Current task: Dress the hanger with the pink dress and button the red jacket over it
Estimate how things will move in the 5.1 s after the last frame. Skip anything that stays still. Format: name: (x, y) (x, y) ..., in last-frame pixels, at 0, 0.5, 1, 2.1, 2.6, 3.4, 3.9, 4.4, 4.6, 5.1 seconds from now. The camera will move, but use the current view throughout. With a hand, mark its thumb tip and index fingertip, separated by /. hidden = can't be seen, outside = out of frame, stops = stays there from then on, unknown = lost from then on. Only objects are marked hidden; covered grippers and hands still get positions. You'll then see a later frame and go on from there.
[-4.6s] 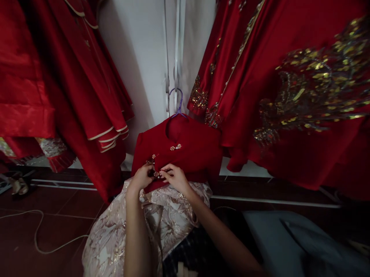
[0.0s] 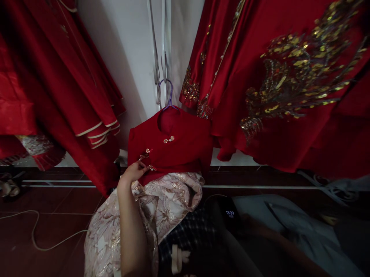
left hand: (149, 169)/(146, 170) (149, 169)/(146, 170) (155, 173)/(152, 170) (158, 170)/(154, 167) (158, 170)/(159, 165) (157, 170)/(159, 166) (157, 167)/(158, 167) (152, 172)/(156, 166) stops

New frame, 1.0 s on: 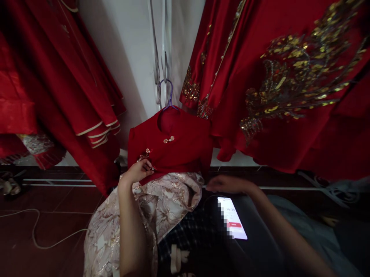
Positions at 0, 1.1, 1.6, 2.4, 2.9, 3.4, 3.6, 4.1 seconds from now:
left hand: (154, 173)/(152, 170) (157, 170)/(153, 167) (157, 170)/(158, 165) (157, 170)/(159, 166) (156, 167)/(157, 167) (152, 172)/(155, 166) stops
right hand: (208, 173)/(211, 179) (160, 177)/(158, 165) (160, 171)/(159, 162) (160, 171)/(159, 163) (160, 174)/(158, 164) (163, 170)/(160, 163) stops

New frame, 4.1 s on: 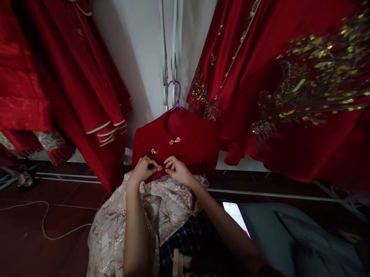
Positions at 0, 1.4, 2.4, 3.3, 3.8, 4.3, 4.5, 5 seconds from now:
left hand: (159, 170)/(159, 168) (157, 160)/(160, 153) (154, 155)/(156, 153) (155, 154)/(156, 152) (154, 153)/(155, 153) (173, 144)/(175, 140) (180, 144)/(178, 142) (173, 142)/(177, 141)
right hand: (167, 171)/(165, 164) (169, 176)/(167, 175) (169, 176)/(167, 176) (169, 175)/(167, 175) (169, 176)/(167, 175) (180, 185)/(177, 183) (181, 184)/(178, 182) (179, 138)/(177, 137)

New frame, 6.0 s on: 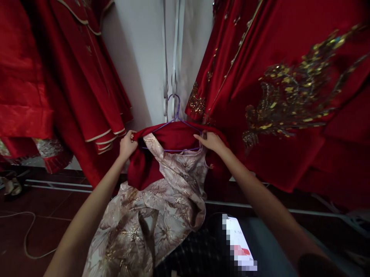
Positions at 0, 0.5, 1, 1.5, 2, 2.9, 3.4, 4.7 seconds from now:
red jacket with flower clasps: (171, 140) (154, 160) (134, 183) (134, 183) (134, 183) (134, 183) (134, 183) (133, 173)
pink brocade dress: (155, 208) (156, 208) (161, 204) (159, 213) (162, 211) (164, 209) stops
right hand: (195, 136)/(201, 139) (208, 140)/(204, 146) (219, 135)/(217, 136) (211, 156)/(207, 154) (241, 136)/(239, 135) (209, 131)/(208, 131) (214, 127)/(212, 128) (212, 130)/(210, 132)

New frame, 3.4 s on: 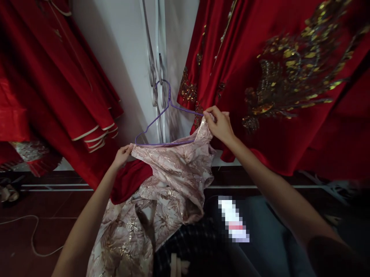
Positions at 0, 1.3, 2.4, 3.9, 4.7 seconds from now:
red jacket with flower clasps: (131, 179) (125, 168) (136, 156) (161, 132) (170, 138)
pink brocade dress: (161, 196) (158, 198) (132, 218) stops
left hand: (134, 146)/(134, 152) (124, 138)/(122, 139) (151, 126)/(147, 131) (149, 132)/(146, 135) (153, 139)/(149, 137)
right hand: (205, 114)/(204, 115) (203, 117)/(202, 119) (161, 132)/(166, 135) (231, 119)/(224, 117) (167, 148)/(171, 150)

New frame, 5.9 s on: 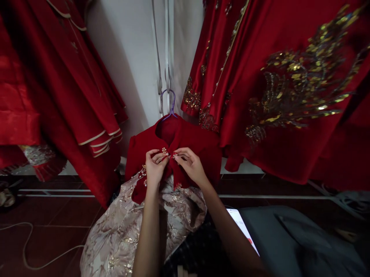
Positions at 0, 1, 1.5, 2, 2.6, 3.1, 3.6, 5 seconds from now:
left hand: (169, 157)/(159, 151) (169, 158)/(167, 154) (169, 158)/(168, 155) (171, 160)/(171, 156) (173, 161)/(174, 155) (182, 182)/(183, 179) (201, 205)/(204, 174) (155, 168)/(154, 161)
right hand: (177, 157)/(177, 154) (176, 159)/(172, 149) (176, 159)/(172, 148) (175, 157)/(174, 147) (173, 156)/(175, 148) (185, 172)/(185, 172) unknown

